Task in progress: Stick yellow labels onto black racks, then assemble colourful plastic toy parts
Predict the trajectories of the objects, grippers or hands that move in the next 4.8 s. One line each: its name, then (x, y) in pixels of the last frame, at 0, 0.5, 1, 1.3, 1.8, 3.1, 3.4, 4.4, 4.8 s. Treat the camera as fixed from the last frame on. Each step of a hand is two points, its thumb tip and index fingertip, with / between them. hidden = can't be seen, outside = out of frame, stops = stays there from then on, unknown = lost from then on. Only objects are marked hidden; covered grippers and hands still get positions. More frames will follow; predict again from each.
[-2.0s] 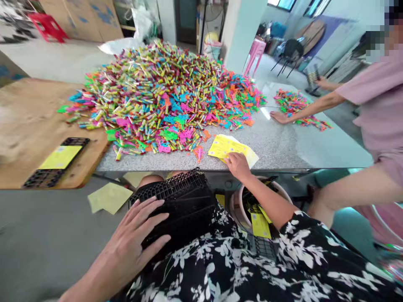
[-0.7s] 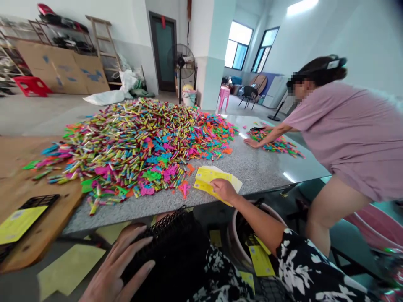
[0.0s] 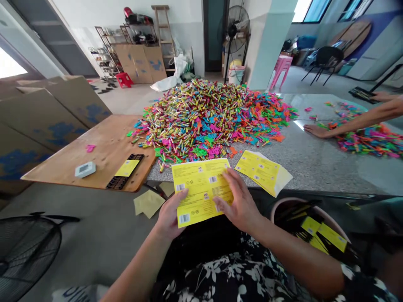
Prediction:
yellow label backing sheet: (201, 191) (205, 195) (203, 205) (188, 200) (200, 208) (202, 212) (204, 213) outside outside
yellow label sticker: hidden hidden hidden hidden hidden hidden hidden (227, 241) (219, 251)
left hand: (190, 190)/(199, 182) (206, 196)/(210, 189) (198, 189)/(193, 190) (184, 181)/(180, 185) (196, 195)/(196, 190) (194, 202)/(200, 195) (195, 203)/(202, 197) (131, 240)/(142, 243) (194, 260)/(189, 246)
right hand: (213, 203)/(220, 176) (214, 190)/(207, 178) (210, 198)/(205, 205) (209, 215)/(210, 221) (216, 191)/(213, 185) (212, 206)/(211, 201) (217, 200)/(212, 202) (240, 245)/(233, 247) (233, 265)/(230, 268)

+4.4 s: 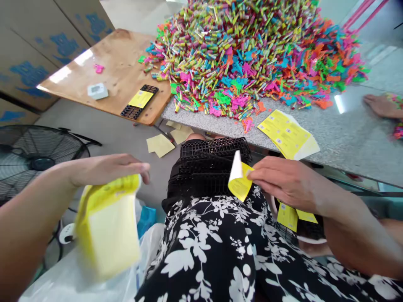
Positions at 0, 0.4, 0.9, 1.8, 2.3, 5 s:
yellow label backing sheet: (110, 226) (157, 249) (153, 227) (156, 224) (154, 225) (165, 121)
yellow label sticker: (240, 179) (227, 181) (242, 169) (218, 186) (219, 183) (134, 89)
black plastic rack: (205, 185) (205, 185) (221, 187) (223, 186) (222, 186) (134, 91)
left hand: (144, 152)/(154, 162) (200, 188)/(196, 178) (205, 178)/(192, 180) (206, 176)/(194, 176) (206, 176)/(194, 176) (141, 93)/(140, 105)
right hand: (254, 184)/(245, 185) (239, 198)/(235, 200) (268, 181)/(259, 181) (239, 191)/(233, 195) (235, 187)/(229, 189) (213, 147)/(214, 137)

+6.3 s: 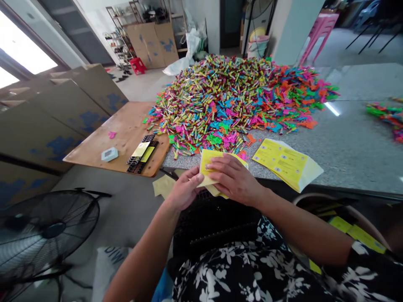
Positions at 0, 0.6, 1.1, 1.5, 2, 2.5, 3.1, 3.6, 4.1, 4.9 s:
yellow label backing sheet: (217, 170) (226, 173) (226, 183) (225, 190) (186, 181) outside (181, 295) (188, 289) (197, 298) (207, 269)
yellow label sticker: hidden hidden hidden hidden (250, 158) (250, 219) (239, 247) (231, 247) (229, 245) (229, 237)
black plastic rack: hidden hidden hidden hidden hidden (211, 242) (222, 244) (222, 241) (222, 243) (224, 237)
left hand: (201, 174)/(210, 169) (212, 181)/(211, 187) (216, 184)/(217, 188) (218, 185)/(219, 187) (167, 183)/(164, 176) (160, 237)/(147, 240) (204, 232)/(195, 225) (206, 227)/(201, 225) (216, 233)/(205, 233) (216, 229)/(204, 230)
right hand: (213, 182)/(207, 179) (210, 179)/(206, 173) (213, 179)/(211, 174) (217, 176)/(213, 179) (259, 149)/(261, 158) (267, 230)/(261, 230) (243, 246)/(256, 251) (239, 244)/(246, 251) (236, 242)/(243, 248) (241, 236)/(238, 233)

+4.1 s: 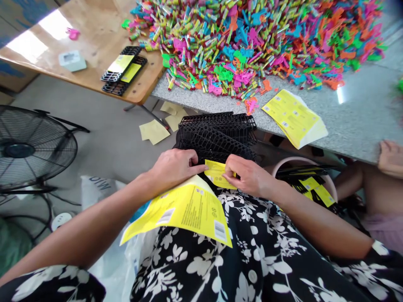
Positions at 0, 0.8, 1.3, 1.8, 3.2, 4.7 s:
yellow label backing sheet: (179, 212) (191, 194) (183, 199) (132, 209) (118, 201) (199, 95)
yellow label sticker: (220, 174) (220, 170) (218, 170) (222, 172) (129, 51) (129, 51)
black plastic rack: (214, 170) (216, 168) (213, 169) (214, 169) (131, 55) (131, 55)
left hand: (206, 167)/(194, 167) (206, 165)/(193, 165) (208, 175)/(194, 164) (186, 165)/(178, 149) (157, 148)/(154, 159) (197, 95)/(193, 88)
right hand: (226, 175)/(233, 179) (231, 172)/(229, 169) (222, 184)/(213, 169) (233, 191)/(225, 173) (120, 59)/(132, 66) (206, 80)/(197, 65)

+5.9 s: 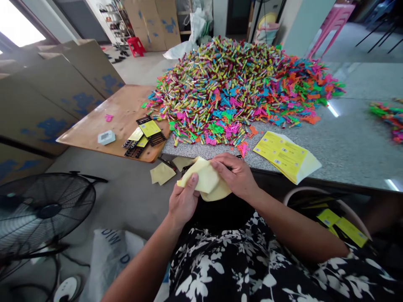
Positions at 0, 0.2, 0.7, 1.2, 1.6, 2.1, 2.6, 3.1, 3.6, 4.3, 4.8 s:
yellow label backing sheet: (205, 179) (203, 179) (193, 176) (131, 259) (181, 233) (180, 240) (182, 233) (182, 233) (186, 228) stops
yellow label sticker: hidden hidden (213, 154) (209, 187) (213, 182) (225, 179) (221, 188) (202, 194) (202, 189) stops
left hand: (198, 173)/(204, 168) (195, 174)/(201, 169) (174, 177)/(170, 175) (147, 212)/(155, 214) (189, 198)/(186, 189) (186, 208)/(187, 205) (189, 212)/(188, 213) (201, 194)/(197, 198) (201, 190)/(196, 196) stops
right hand: (212, 164)/(206, 167) (213, 163)/(209, 166) (226, 148)/(225, 156) (237, 191)/(230, 188) (241, 182)/(236, 180) (251, 177)/(247, 175) (248, 187)/(244, 183) (223, 190)/(219, 191) (222, 187)/(218, 189) (226, 189)/(219, 190) (226, 186)/(219, 188)

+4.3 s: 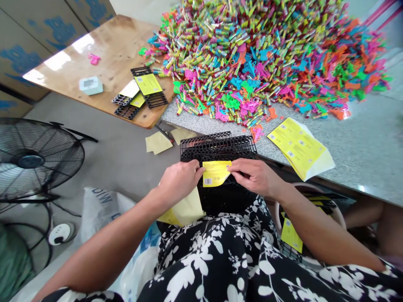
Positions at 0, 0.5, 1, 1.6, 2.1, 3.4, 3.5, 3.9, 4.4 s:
yellow label backing sheet: (184, 207) (184, 208) (184, 208) (183, 207) (181, 208) (177, 179) (172, 175) (186, 166) (191, 160)
yellow label sticker: (216, 173) (216, 172) (217, 172) (215, 174) (221, 171) (137, 76) stops
black plastic rack: (219, 171) (219, 171) (219, 172) (218, 173) (221, 171) (139, 79) stops
left hand: (202, 169)/(195, 175) (203, 169)/(195, 175) (203, 169)/(195, 175) (206, 173)/(207, 161) (210, 188)/(203, 159) (146, 117)/(156, 130) unknown
right hand: (234, 174)/(225, 174) (234, 171)/(226, 172) (227, 175)/(226, 173) (212, 188)/(212, 164) (226, 189)/(233, 160) (190, 185)/(192, 158) (192, 176)/(186, 165) (203, 176)/(195, 174) (202, 163)/(203, 148)

